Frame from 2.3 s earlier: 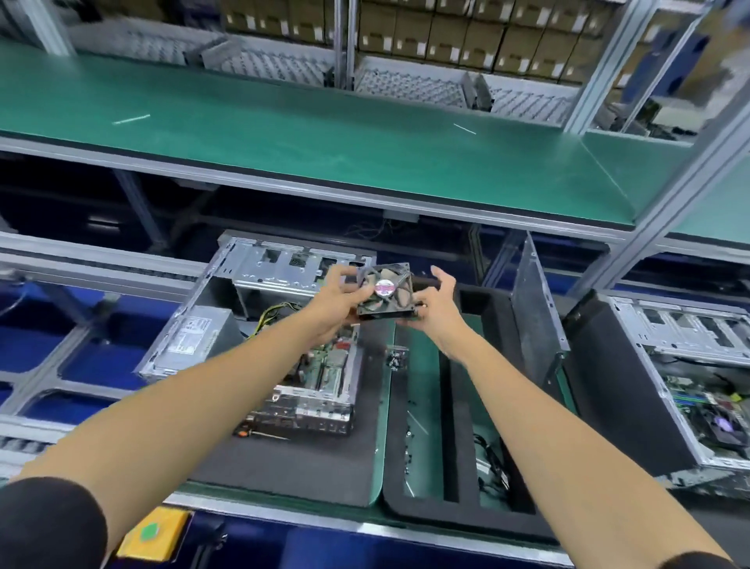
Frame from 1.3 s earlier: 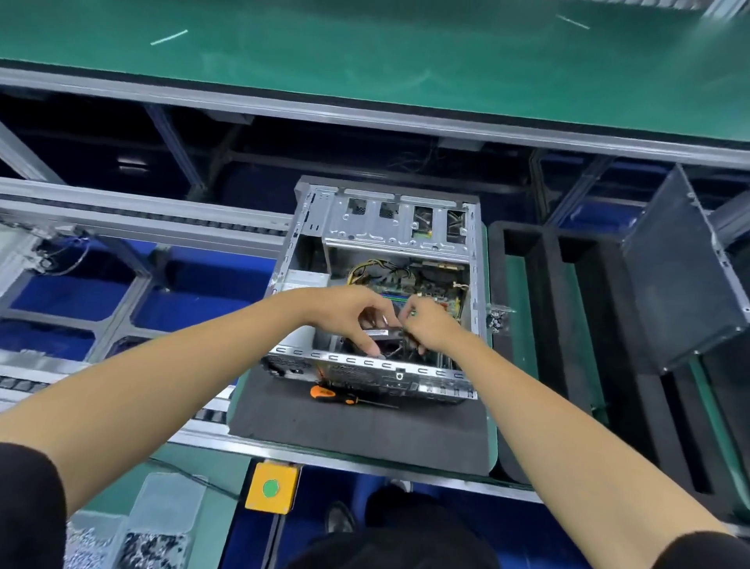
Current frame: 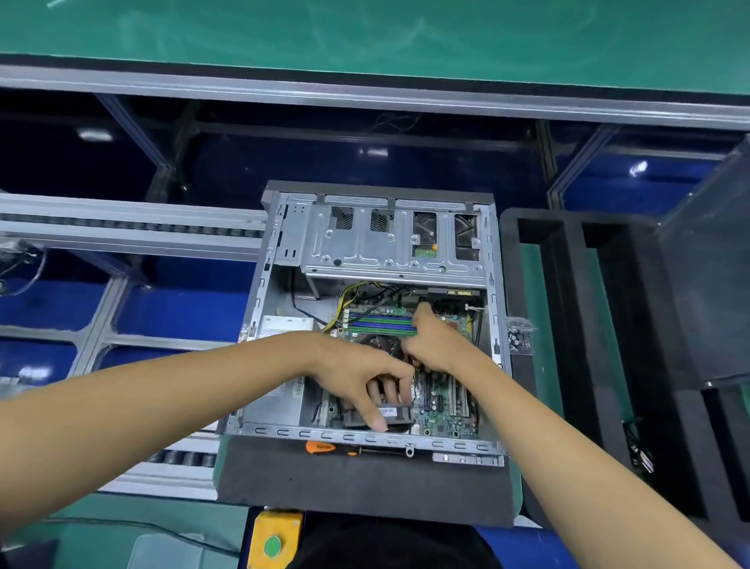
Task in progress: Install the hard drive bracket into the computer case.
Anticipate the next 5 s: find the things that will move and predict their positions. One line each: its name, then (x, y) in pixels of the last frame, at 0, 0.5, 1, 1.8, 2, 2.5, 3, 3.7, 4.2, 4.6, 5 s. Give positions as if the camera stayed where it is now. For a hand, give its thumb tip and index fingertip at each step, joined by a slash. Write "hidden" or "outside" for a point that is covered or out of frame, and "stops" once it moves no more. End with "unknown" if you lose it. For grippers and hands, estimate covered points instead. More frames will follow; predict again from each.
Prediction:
left hand: (382, 425)/(402, 400) (391, 409)/(395, 400) (420, 375)/(403, 351) (411, 403)/(410, 384) (413, 411)/(406, 393) (410, 404)/(405, 395) (416, 399)/(412, 385) (420, 390)/(424, 371) (436, 396)/(428, 396) (397, 422)/(393, 424) (424, 410)/(413, 402)
right hand: (408, 347)/(410, 323) (416, 351)/(415, 361) (416, 350)/(413, 360) (411, 313)/(415, 325) (411, 314)/(414, 324) (413, 318)/(420, 328) (411, 317)/(420, 327) (410, 322)/(417, 329) (405, 320)/(415, 329) (402, 328)/(415, 334) (430, 356)/(427, 357)

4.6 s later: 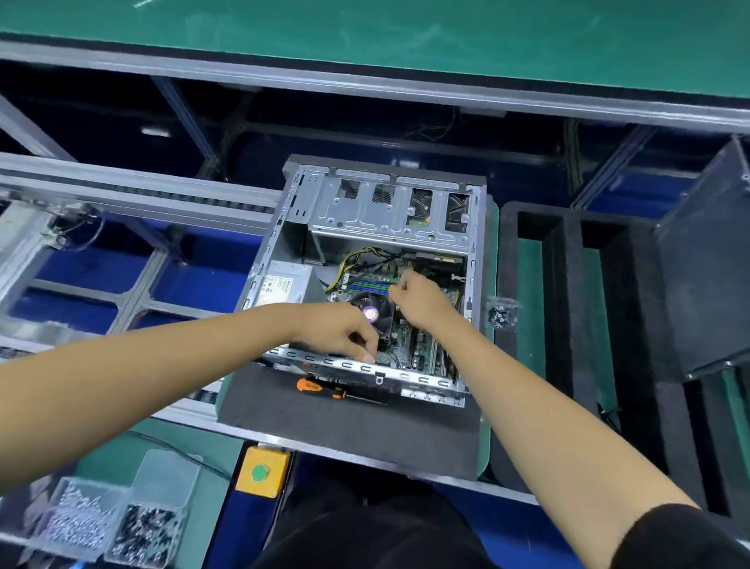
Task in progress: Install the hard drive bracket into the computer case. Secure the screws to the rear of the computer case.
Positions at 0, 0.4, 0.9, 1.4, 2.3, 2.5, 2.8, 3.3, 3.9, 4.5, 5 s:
small clear bag of screws: (503, 313) (503, 313) (509, 318) (505, 303) (520, 311) stops
left hand: (372, 358)/(370, 361) (395, 345)/(388, 342) (526, 317)/(521, 315) (507, 348)/(506, 329) (522, 363)/(515, 353) (531, 371)/(530, 369) (518, 372)/(519, 370) (518, 383)/(516, 376) (523, 356)/(526, 360) (514, 374)/(517, 370) (518, 381)/(517, 376)
right hand: (391, 287)/(402, 295) (407, 303)/(404, 303) (563, 336)/(567, 327) (553, 338)/(550, 325) (546, 326)/(527, 299) (567, 336)/(549, 324) (574, 345)/(550, 332) (564, 346)/(542, 330) (575, 344)/(552, 323) stops

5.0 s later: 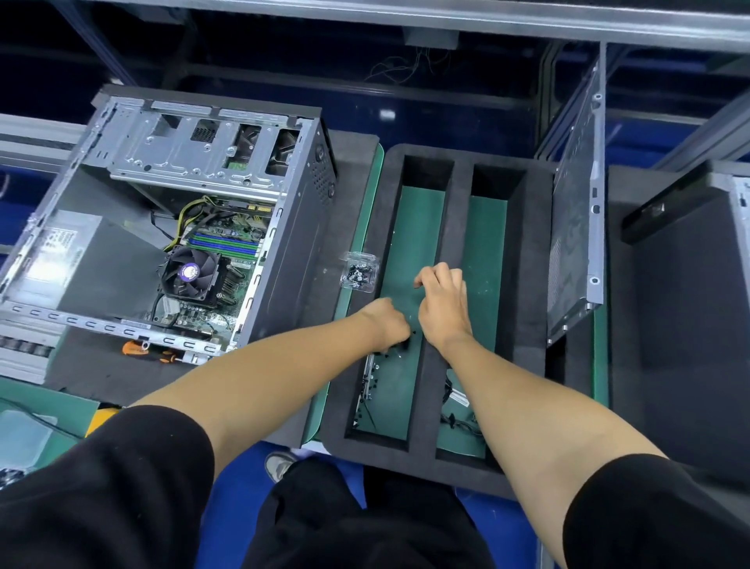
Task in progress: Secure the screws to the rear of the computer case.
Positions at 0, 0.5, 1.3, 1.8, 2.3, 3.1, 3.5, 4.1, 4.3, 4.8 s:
bunch of white cable ties: (370, 377) (370, 373) (383, 355) (380, 361) (389, 348) stops
left hand: (381, 345)/(385, 340) (341, 324)/(354, 327) (352, 330)/(363, 331) (353, 331)/(361, 330) (353, 332)/(360, 331) (351, 335)/(358, 334) (350, 337)/(358, 335) (330, 309)/(336, 299) (327, 275)/(337, 274) (323, 264)/(337, 259)
right hand: (443, 307)/(421, 288) (391, 364)/(372, 353) (395, 381)/(377, 351) (395, 372)/(385, 344) (392, 396)/(361, 386) (392, 397)/(365, 381) (400, 410)/(360, 414) (381, 283)/(389, 257) (360, 278)/(363, 233) (360, 257)/(358, 248)

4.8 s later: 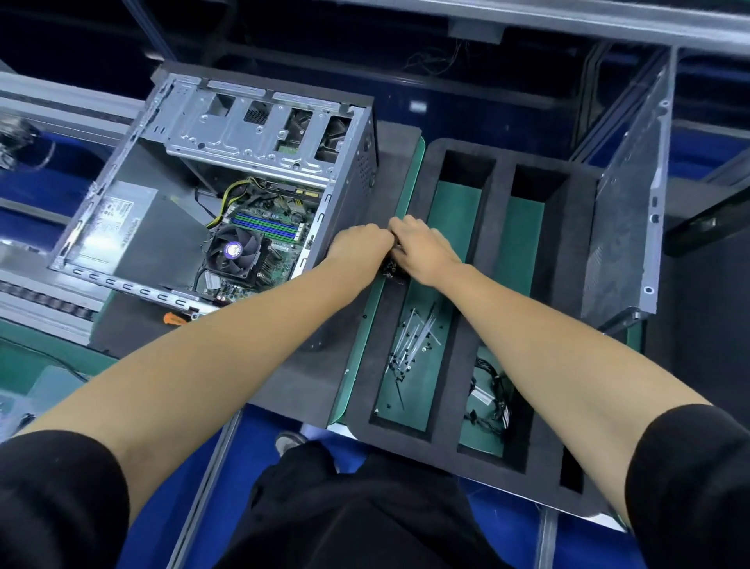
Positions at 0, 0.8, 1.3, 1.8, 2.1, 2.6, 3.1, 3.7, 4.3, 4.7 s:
left hand: (361, 252)/(374, 248) (368, 256)/(376, 253) (384, 261)/(379, 255) (375, 253)/(377, 249) (384, 263)/(382, 257) (389, 258)/(388, 255) (398, 267)/(396, 261) (384, 243)/(385, 246) (391, 249)/(392, 257) (399, 280)/(396, 271)
right hand: (396, 248)/(395, 239) (403, 222)/(409, 229) (403, 219)/(410, 228) (404, 218)/(409, 228) (404, 218)/(410, 228) stops

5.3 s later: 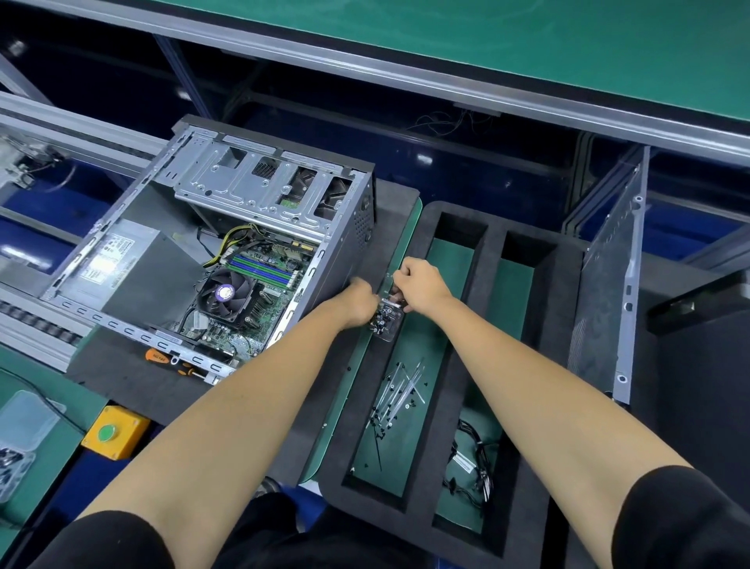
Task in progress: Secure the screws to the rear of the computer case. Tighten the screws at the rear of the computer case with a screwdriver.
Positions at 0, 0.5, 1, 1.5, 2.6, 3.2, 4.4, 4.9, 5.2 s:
orange-handled screwdriver: (183, 370) (183, 370) (183, 370) (183, 370) (183, 370) (183, 370) (186, 388) (136, 390) (88, 397)
left hand: (373, 294)/(367, 303) (377, 275)/(384, 286) (370, 307)/(371, 308) (373, 299)/(360, 288) (174, 245)/(165, 249) (102, 265)/(101, 263) (132, 368)/(133, 359) (99, 353)/(95, 351) (83, 360)/(90, 358)
right hand: (399, 275)/(403, 282) (400, 273)/(405, 281) (401, 274)/(406, 281) (398, 276)/(403, 284) (179, 260)/(200, 276) (140, 379)/(161, 346) (158, 379)/(158, 383) (106, 424)/(84, 428) (61, 426)/(44, 440)

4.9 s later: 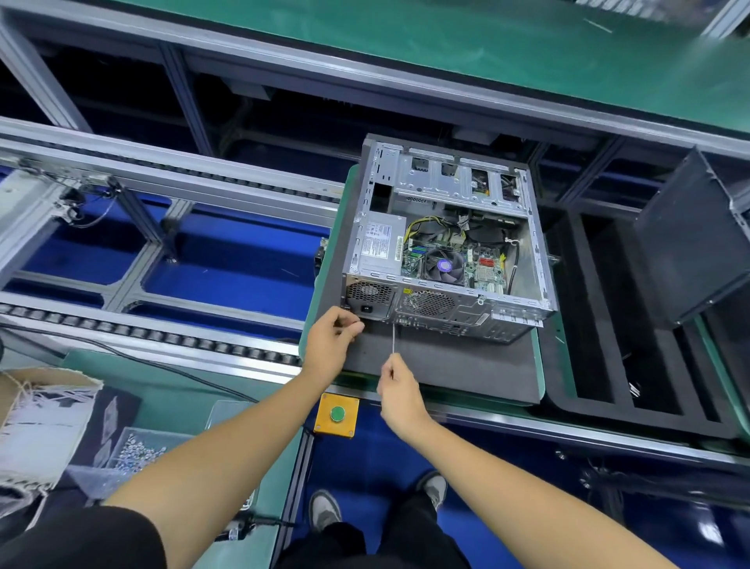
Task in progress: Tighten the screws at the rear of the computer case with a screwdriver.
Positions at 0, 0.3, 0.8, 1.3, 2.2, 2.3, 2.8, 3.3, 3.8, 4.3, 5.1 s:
orange-handled screwdriver: (394, 353) (365, 362) (357, 361) (367, 354) (447, 292) (461, 286) (494, 300) (483, 318) (480, 322) (471, 349) (469, 342)
left hand: (360, 325)/(358, 324) (353, 331)/(352, 331) (336, 321)/(342, 325) (349, 313)/(355, 320) (448, 236)/(450, 246) (451, 223)/(456, 239) (477, 283)/(458, 292) (455, 273)/(454, 286) (459, 275)/(441, 286) (464, 278)/(444, 284) (464, 306)/(454, 281)
right hand: (392, 380)/(386, 382) (368, 383)/(369, 393) (371, 386)/(365, 393) (383, 383)/(375, 387) (457, 316)/(464, 317) (469, 311)/(478, 313) (505, 324)/(514, 326) (491, 342)/(500, 344) (485, 346)/(491, 350) (475, 373)/(478, 378) (475, 366)/(478, 372)

